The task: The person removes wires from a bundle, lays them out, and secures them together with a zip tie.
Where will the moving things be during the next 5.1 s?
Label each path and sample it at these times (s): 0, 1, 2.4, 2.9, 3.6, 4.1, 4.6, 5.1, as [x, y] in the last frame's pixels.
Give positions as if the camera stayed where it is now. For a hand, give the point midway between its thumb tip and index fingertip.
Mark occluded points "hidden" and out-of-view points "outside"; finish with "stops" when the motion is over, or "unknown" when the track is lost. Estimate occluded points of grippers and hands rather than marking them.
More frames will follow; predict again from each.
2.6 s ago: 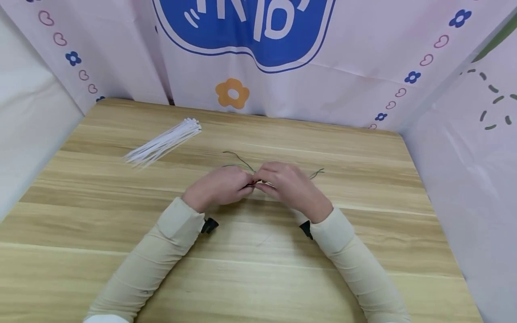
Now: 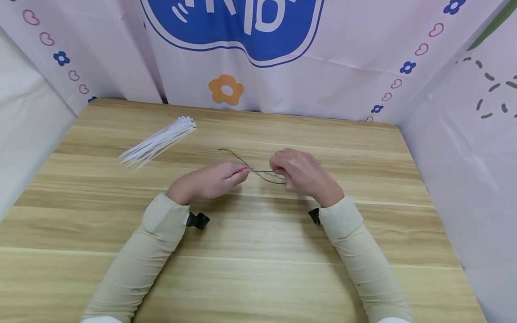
black wire: [255, 171] [257, 168] [261, 171] [262, 170] [262, 171] [263, 172] stops
left hand: [236, 176] [224, 172] [215, 171] [233, 173] [228, 176] [230, 177] [218, 178] [202, 174]
right hand: [275, 169] [297, 166] [308, 169] [307, 168] [308, 168] [311, 169] [322, 168] [328, 170]

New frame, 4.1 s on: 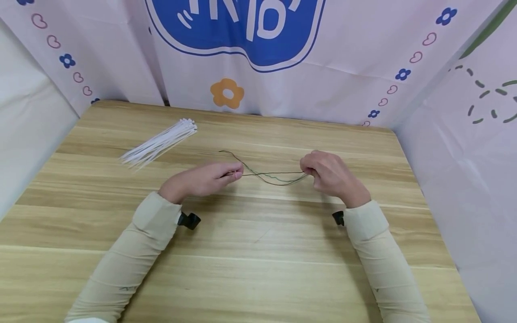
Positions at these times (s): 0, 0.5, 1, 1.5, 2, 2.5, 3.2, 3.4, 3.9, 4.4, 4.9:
left hand: [231, 178] [220, 179] [204, 175] [202, 174] [194, 174] [186, 166] [184, 165] [185, 166] [194, 167] [199, 171] [198, 166]
right hand: [310, 170] [320, 170] [326, 171] [329, 173] [334, 172] [329, 175] [335, 175] [335, 174] [320, 172] stops

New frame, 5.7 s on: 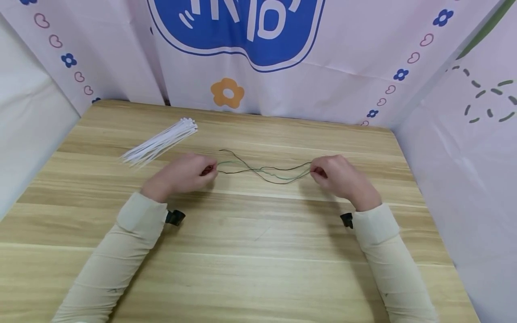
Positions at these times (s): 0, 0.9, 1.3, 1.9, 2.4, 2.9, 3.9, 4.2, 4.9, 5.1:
red wire: hidden [237, 178] [243, 180] hidden hidden hidden hidden [253, 177] [251, 171] [249, 176]
left hand: [205, 175] [235, 183] [242, 185] [243, 186] [242, 185] [243, 183] [246, 183] [244, 184] [232, 183] [232, 184]
right hand: [304, 174] [261, 183] [242, 181] [237, 185] [234, 182] [233, 179] [241, 177] [249, 180] [255, 163] [253, 162]

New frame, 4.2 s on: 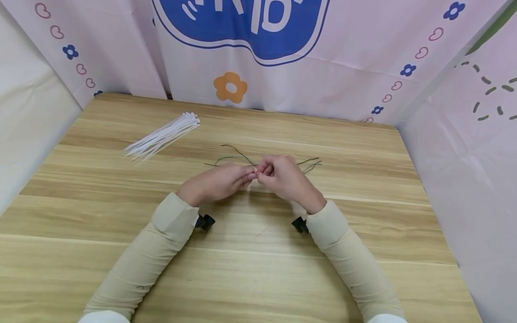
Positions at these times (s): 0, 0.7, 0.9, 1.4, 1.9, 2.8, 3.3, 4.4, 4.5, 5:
red wire: [255, 173] [254, 167] [252, 172] [249, 173] [251, 170] [257, 169] [262, 173] [265, 167] stops
left hand: [247, 181] [234, 179] [235, 180] [217, 173] [207, 173] [206, 167] [213, 175] [209, 165] stops
right hand: [251, 176] [257, 159] [256, 158] [261, 176] [274, 176] [290, 174] [290, 175] [297, 175] [297, 174] [299, 171]

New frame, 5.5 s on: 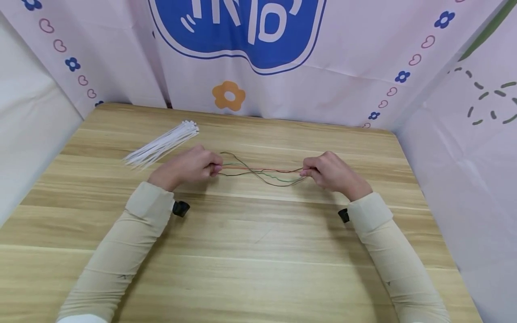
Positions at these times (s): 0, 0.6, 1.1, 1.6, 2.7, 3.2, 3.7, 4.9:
yellow wire: hidden hidden hidden hidden [240, 178] [247, 180] hidden [260, 177]
left hand: [204, 169] [202, 174] [200, 171] [208, 177] [236, 185] [245, 185] stops
right hand: [297, 176] [295, 177] [297, 174] [290, 175] [254, 183] [244, 183] [247, 180] [255, 181]

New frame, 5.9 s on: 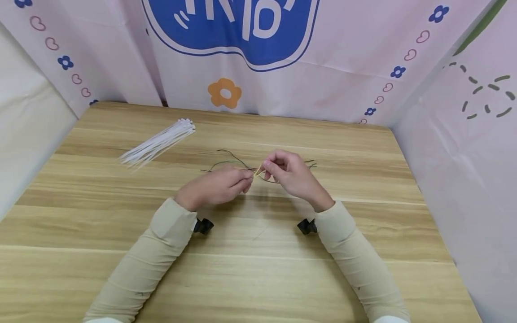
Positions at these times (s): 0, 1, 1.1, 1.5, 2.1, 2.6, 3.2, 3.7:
left hand: [241, 184] [216, 180] [214, 180] [211, 181] [203, 182] [202, 181] [190, 175] [189, 175]
right hand: [256, 166] [269, 181] [270, 180] [274, 180] [277, 179] [281, 180] [285, 184] [291, 180]

